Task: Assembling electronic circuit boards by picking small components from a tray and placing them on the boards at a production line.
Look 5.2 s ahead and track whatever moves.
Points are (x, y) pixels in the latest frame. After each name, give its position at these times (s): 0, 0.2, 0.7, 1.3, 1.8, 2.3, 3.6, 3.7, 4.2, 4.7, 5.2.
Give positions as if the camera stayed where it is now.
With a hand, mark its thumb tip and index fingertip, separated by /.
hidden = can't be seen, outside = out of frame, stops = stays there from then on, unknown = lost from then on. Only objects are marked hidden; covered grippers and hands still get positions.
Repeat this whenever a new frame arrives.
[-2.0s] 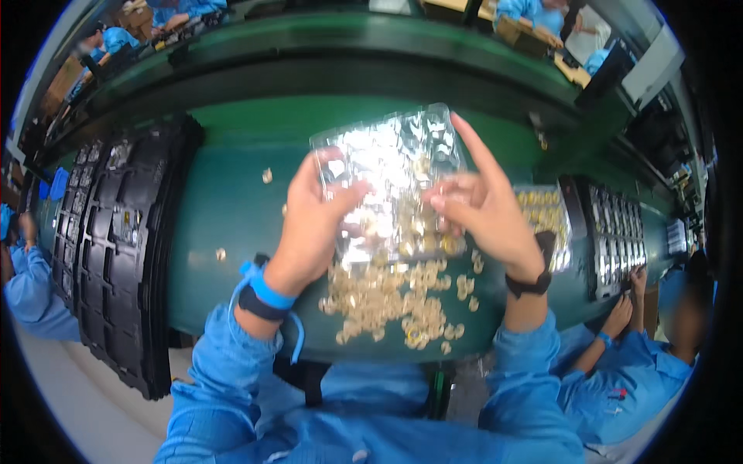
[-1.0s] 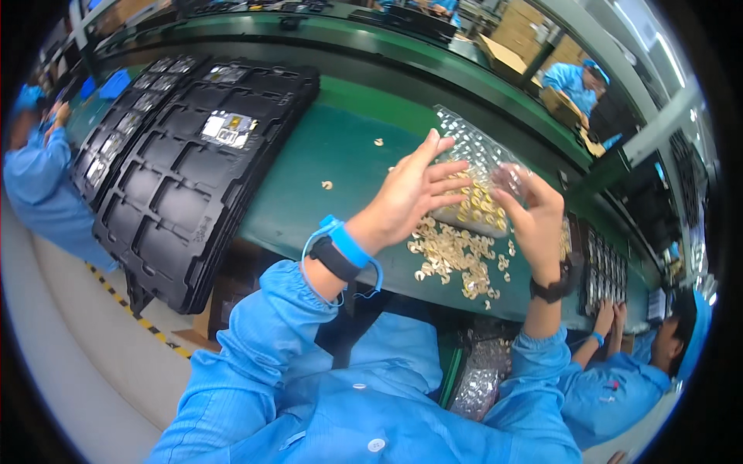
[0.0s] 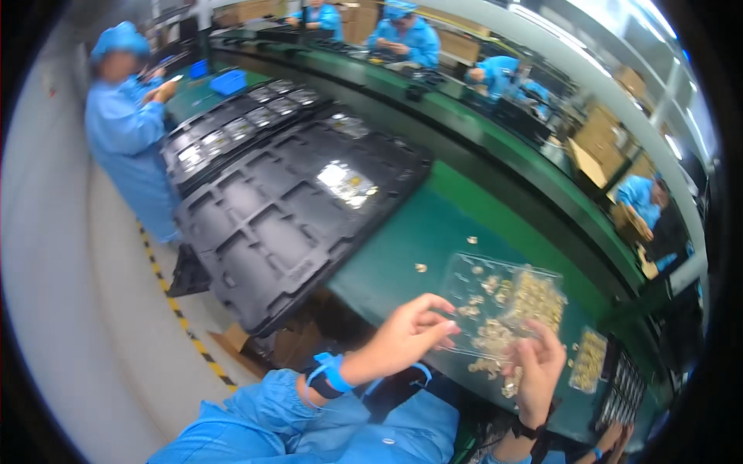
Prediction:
empty clear plastic blister tray: (502, 311) (538, 353) outside hidden hidden hidden hidden hidden hidden hidden hidden
left hand: (451, 326)/(453, 313) (444, 324)/(443, 318) (435, 292)/(432, 275) (424, 296)/(429, 287) (547, 263)/(543, 261) (519, 239)/(520, 236) (549, 291)/(552, 288) (544, 292)/(550, 288) (543, 290)/(551, 278) (542, 294)/(549, 285) (543, 290)/(551, 285)
right hand: (522, 339)/(526, 319) (580, 355)/(579, 342) outside (572, 387)/(571, 383) (564, 302)/(567, 299) (553, 307)/(557, 300) (553, 294)/(556, 293) (550, 294)/(553, 291) (547, 295)/(552, 290) (544, 296)/(552, 291) (550, 299)/(558, 294)

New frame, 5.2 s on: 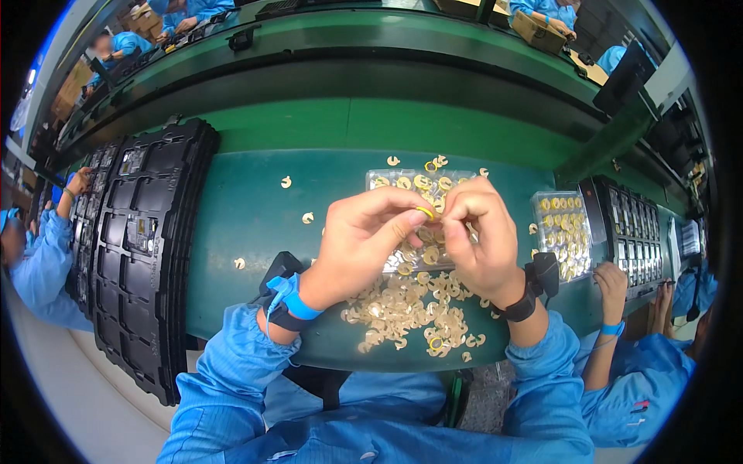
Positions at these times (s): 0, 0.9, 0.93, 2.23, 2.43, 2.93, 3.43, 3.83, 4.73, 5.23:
dark circuit board with silver shield: (142, 233) (142, 233) (142, 233) (116, 218) (228, 206) (381, 247) (416, 166) (383, 164) (416, 193) (423, 190)
small yellow ring: (426, 212) (422, 206) (427, 206) (438, 216) (437, 243) (419, 246) (456, 187) (422, 206) (406, 244) (405, 243)
left hand: (419, 217)/(432, 201) (420, 218)/(428, 198) (421, 218)/(430, 199) (121, 210)/(117, 186) (228, 205)/(215, 172) (396, 242)/(418, 184) (341, 201)/(326, 181) (397, 198)/(405, 189) (398, 207)/(410, 211) (400, 207)/(410, 215)
right hand: (441, 224)/(449, 214) (439, 216)/(435, 206) (440, 213)/(437, 204) (444, 214)/(445, 213) (441, 241)/(439, 235) (429, 251)/(425, 244) (459, 196)/(449, 194) (430, 212)/(422, 203) (424, 246)/(425, 239) (422, 245)/(428, 239)

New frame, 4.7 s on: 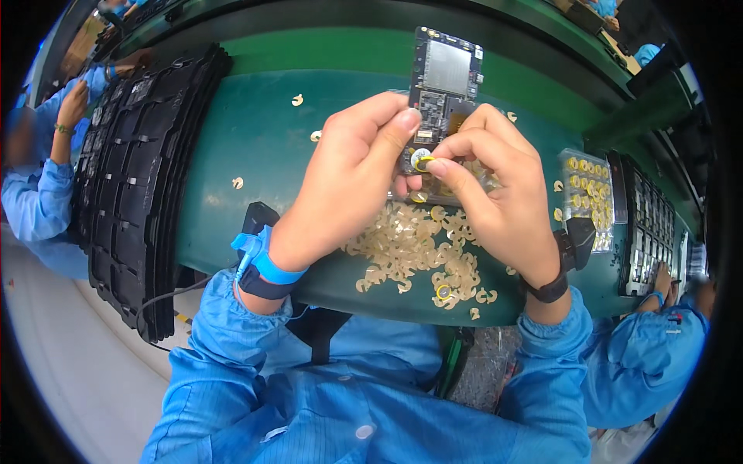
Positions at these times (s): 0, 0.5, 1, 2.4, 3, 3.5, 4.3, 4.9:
dark circuit board with silver shield: (442, 100) (451, 99) (457, 95) (429, 79) (425, 79) (412, 78) (451, 91) (464, 78)
small yellow ring: (425, 161) (424, 161) (436, 156) (431, 143) (432, 143) (428, 141) hidden hidden
left hand: (420, 115)/(432, 127) (423, 116)/(432, 131) (434, 160)/(446, 113) (422, 151)/(416, 94) (422, 153)/(413, 91) (421, 146)/(409, 96) (415, 161)/(420, 112) (143, 393)/(137, 374)
right hand: (445, 166)/(448, 159) (443, 166)/(450, 160) (449, 158)/(455, 154) (450, 152)/(446, 128) (452, 153)/(446, 128) (444, 159)/(445, 138) (439, 162)/(437, 114) (445, 141)/(446, 88)

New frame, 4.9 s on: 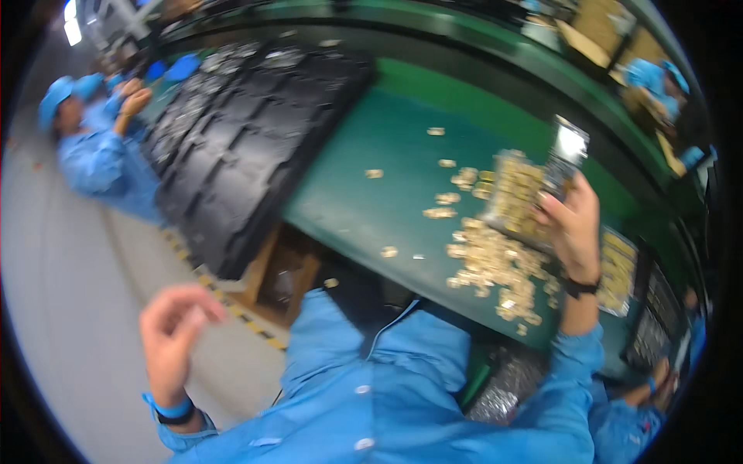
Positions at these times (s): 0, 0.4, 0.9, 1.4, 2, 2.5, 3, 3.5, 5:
dark circuit board with silver shield: (563, 160) (593, 140) (573, 145) (627, 185) stops
small yellow ring: hidden (575, 155) (568, 162) (622, 199) stops
small yellow ring: hidden hidden hidden (545, 197) (543, 170) (539, 169) (535, 168) (540, 173) (547, 172)
left hand: (207, 317)/(209, 296) (582, 291)/(591, 280) (511, 127)/(515, 128) (522, 154)/(525, 150) (537, 179)/(540, 174) (531, 170)/(532, 176) (530, 163)/(532, 179) (534, 164)/(537, 179) (540, 170)/(542, 176)
right hand: (543, 196)/(549, 163) (580, 147)/(581, 139) (577, 149)/(588, 149) (551, 201)/(554, 195) (551, 179)/(554, 166) (540, 184)/(541, 173) (544, 184)/(544, 172) (546, 188)/(548, 175) (547, 183)/(550, 178)

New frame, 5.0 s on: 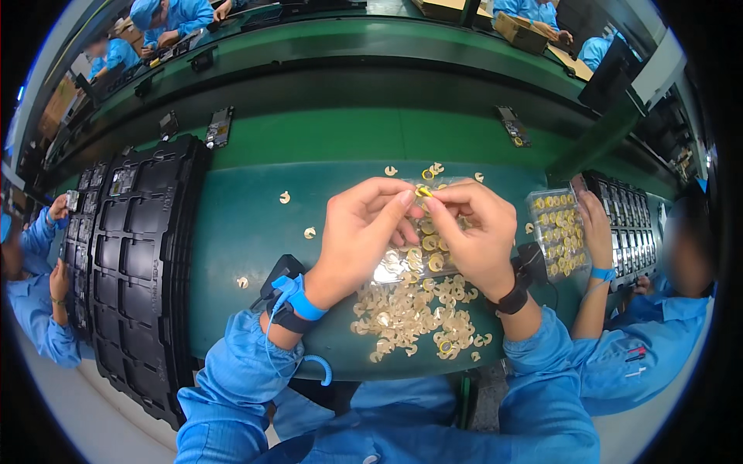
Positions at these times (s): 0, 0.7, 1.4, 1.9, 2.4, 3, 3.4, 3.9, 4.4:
dark circuit board with silver shield: (219, 126) (219, 126) (238, 122) (233, 122) (413, 138) (434, 173) (437, 181) (435, 181) (427, 188)
small yellow ring: (423, 191) (418, 200) (408, 201) (401, 201) (425, 200) (417, 219) (416, 223) (417, 223) (410, 223)
left hand: (412, 197)/(419, 197) (409, 206)/(411, 198) (239, 133)/(229, 132) (228, 128)/(226, 129) (376, 173)/(391, 148) (402, 221)/(417, 182) (402, 226)/(419, 187) (412, 230)/(418, 186) (408, 222)/(416, 182)
right hand: (428, 205)/(431, 195) (427, 208)/(430, 205) (410, 209)/(416, 204) (401, 209)/(410, 204) (436, 206)/(435, 205) (436, 220)/(439, 211) (435, 224)/(438, 215) (435, 224)/(441, 219) (437, 222)/(423, 205)

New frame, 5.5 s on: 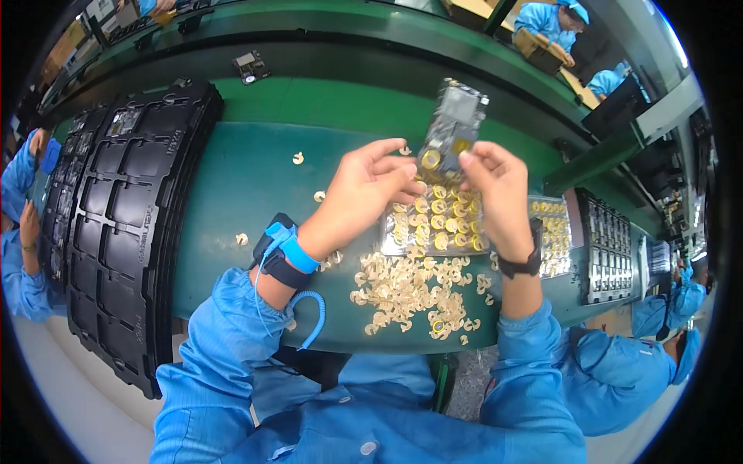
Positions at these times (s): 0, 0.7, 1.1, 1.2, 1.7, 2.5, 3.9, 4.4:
dark circuit board with silver shield: (452, 131) (497, 129) stops
small yellow ring: (431, 159) (492, 141) stops
small yellow ring: hidden (354, 192) (378, 182) (382, 180) (418, 164) (411, 169) (399, 161) (417, 188)
left hand: (410, 164)/(408, 147) (345, 118)/(351, 105) (335, 123)/(338, 115) (342, 127)/(347, 126) (410, 160)/(416, 164) (406, 174)/(413, 162) (396, 173)/(406, 138) (410, 196)/(424, 172)
right hand: (461, 157)/(460, 153) (381, 189)/(382, 180) (347, 189)/(349, 184) (352, 184)/(353, 176) (433, 176)/(433, 165) (428, 181)/(430, 171) (426, 246)/(436, 246) (425, 179)/(423, 186)

